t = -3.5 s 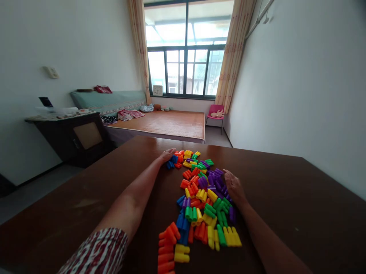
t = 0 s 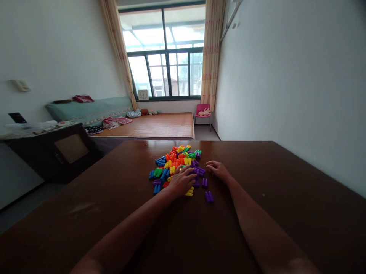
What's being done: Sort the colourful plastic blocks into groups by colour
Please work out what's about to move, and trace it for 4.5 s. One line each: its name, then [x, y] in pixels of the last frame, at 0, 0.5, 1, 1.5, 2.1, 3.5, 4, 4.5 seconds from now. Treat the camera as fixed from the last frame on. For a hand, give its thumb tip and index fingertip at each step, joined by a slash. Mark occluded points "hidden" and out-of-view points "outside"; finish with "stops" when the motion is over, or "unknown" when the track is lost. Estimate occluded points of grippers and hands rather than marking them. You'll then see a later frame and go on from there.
purple plastic block: hidden hidden [191, 168] [200, 170] [202, 171] [224, 151] [221, 149] [221, 149]
purple plastic block: hidden hidden hidden [195, 160] [195, 160] [195, 160] [195, 160] [223, 145]
left hand: [194, 182]/[198, 177] [189, 179]/[193, 176] [187, 174]/[190, 169] [183, 170]/[187, 165] [165, 159]/[169, 157] [151, 165]/[155, 163] stops
right hand: [206, 166]/[206, 165] [207, 173]/[205, 165] [193, 179]/[190, 169] [203, 168]/[202, 165] [204, 176]/[201, 169] [223, 152]/[227, 150] [209, 152]/[210, 147] [222, 150]/[223, 146]

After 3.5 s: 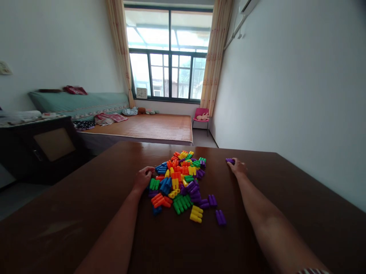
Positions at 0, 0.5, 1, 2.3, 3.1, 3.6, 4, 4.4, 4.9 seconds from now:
purple plastic block: [202, 166] [202, 166] [232, 155] [236, 158] stops
purple plastic block: hidden hidden hidden [199, 173] [199, 173] [199, 173] [199, 174] [209, 171] [214, 167]
right hand: [229, 162]/[233, 160] [216, 162]/[216, 156] [229, 160]/[229, 155] [238, 162]/[236, 156] [237, 164]/[234, 160] [230, 161]/[229, 158] [204, 173]/[203, 169] [209, 174]/[209, 171] [215, 170]/[212, 166]

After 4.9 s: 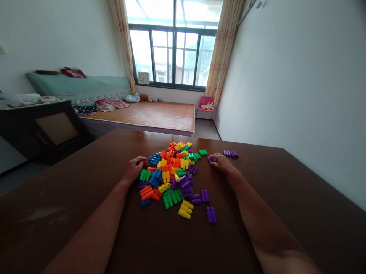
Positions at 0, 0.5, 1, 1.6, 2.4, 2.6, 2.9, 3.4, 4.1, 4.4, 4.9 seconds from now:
purple plastic block: [212, 160] [217, 154] [222, 152] stops
yellow plastic block: hidden hidden hidden [193, 162] [197, 159] [219, 158] [219, 163] [222, 165] stops
purple plastic block: hidden hidden hidden hidden hidden [195, 171] [195, 171] [195, 171] [203, 159] [236, 159] [234, 161]
right hand: [212, 163]/[209, 159] [216, 158]/[213, 155] [208, 156]/[204, 151] [200, 162]/[198, 156] [200, 159]/[199, 156] [220, 158]/[219, 157] [221, 164]/[222, 159] [217, 162]/[216, 158] [206, 164]/[204, 162] [237, 157]/[239, 159] [234, 165]/[234, 160]

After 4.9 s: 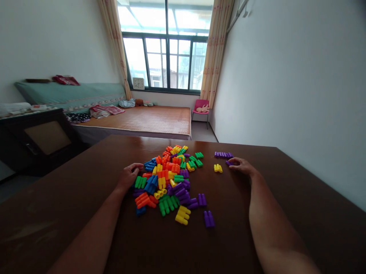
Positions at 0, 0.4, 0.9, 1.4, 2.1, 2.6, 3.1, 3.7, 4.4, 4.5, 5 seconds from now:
purple plastic block: hidden [185, 174] [185, 174] [185, 176] [223, 157] [225, 160] [228, 160] stops
purple plastic block: hidden hidden hidden hidden hidden hidden [190, 188] [196, 179] [209, 156] [218, 154] [221, 161]
right hand: [231, 166]/[230, 162] [232, 162]/[235, 159] [192, 170]/[192, 170] [187, 173]/[186, 172] [224, 158]/[224, 156] [225, 163]/[223, 160] [202, 173]/[199, 170] [198, 177]/[196, 174] [207, 160]/[209, 158] [215, 156]/[218, 155] [224, 162]/[220, 158]

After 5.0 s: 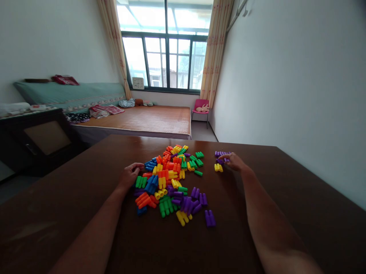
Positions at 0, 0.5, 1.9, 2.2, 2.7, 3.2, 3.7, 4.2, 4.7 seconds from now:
purple plastic block: [195, 193] [195, 193] [218, 158] [215, 158] [216, 159] [218, 159] stops
purple plastic block: hidden hidden [197, 208] [197, 208] [197, 208] [197, 208] [198, 205] [211, 159] [211, 157]
right hand: [225, 162]/[220, 158] [222, 162]/[222, 159] [219, 156]/[217, 153] [217, 157]/[215, 155] [215, 160]/[213, 158] [208, 177]/[205, 173] [202, 204]/[195, 196] [210, 156]/[208, 156] [210, 160]/[208, 160]

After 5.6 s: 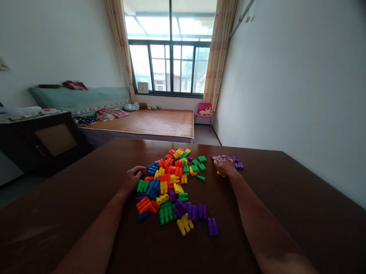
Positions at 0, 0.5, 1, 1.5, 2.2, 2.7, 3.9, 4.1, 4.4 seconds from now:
yellow plastic block: [219, 173] [219, 173] [219, 173] [219, 173] [219, 173] [222, 171] [220, 183] stops
purple plastic block: [213, 227] [213, 227] [214, 222] [220, 162] stops
purple plastic block: hidden hidden hidden hidden hidden [180, 202] [182, 205] [205, 181] [207, 188]
right hand: [215, 161]/[213, 158] [204, 171]/[204, 170] [220, 235]/[213, 213] [219, 163]/[217, 160] [217, 164]/[214, 162] [220, 172]/[221, 167] [182, 209]/[181, 201] [203, 185]/[202, 181] [210, 189]/[207, 180]

